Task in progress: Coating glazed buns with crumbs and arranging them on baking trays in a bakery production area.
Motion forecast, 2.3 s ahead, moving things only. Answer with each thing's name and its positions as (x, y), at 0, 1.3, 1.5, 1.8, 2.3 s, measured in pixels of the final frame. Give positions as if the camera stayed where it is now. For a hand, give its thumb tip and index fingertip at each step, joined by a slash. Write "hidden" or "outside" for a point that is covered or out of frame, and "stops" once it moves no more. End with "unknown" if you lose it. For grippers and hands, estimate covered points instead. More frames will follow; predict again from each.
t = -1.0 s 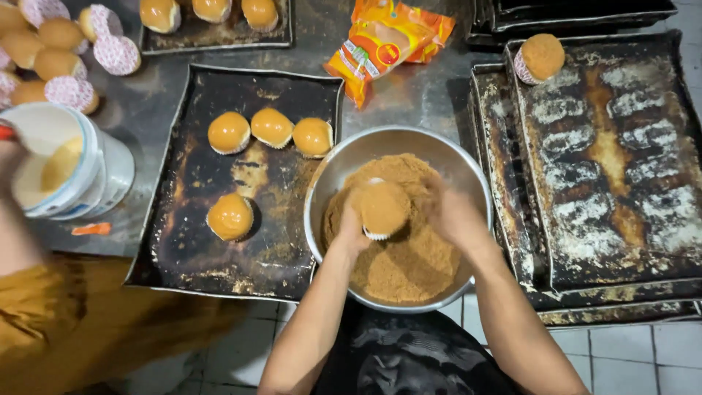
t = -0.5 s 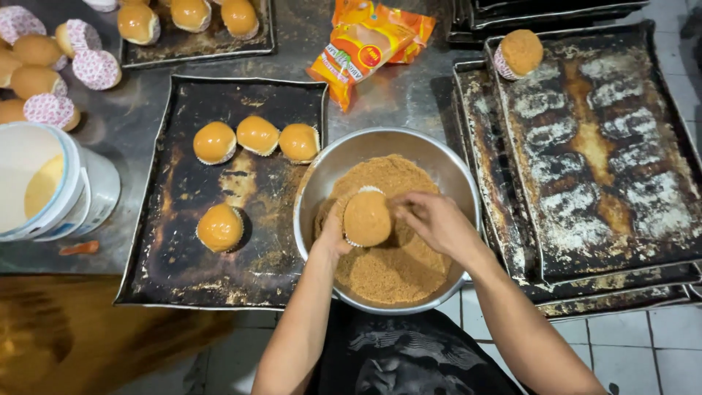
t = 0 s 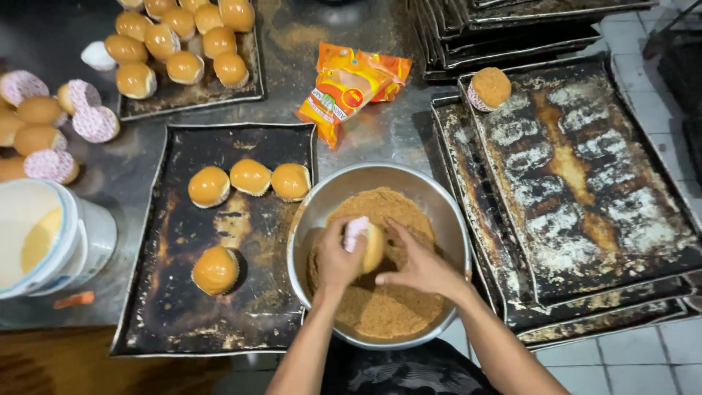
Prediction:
crumb-coated bun in paper liner: (365, 244) (516, 77) stops
glazed bun in paper liner: (216, 270) (216, 270) (216, 270) (216, 270) (221, 250)
left hand: (363, 232)/(357, 218) (232, 302)/(218, 301) (248, 286)/(222, 287) (244, 268)/(180, 281) (239, 263)/(196, 258)
right hand: (371, 287)/(382, 219) (515, 107)/(520, 104) (506, 108)/(515, 96) (372, 241)/(372, 222) (345, 244)/(356, 232)

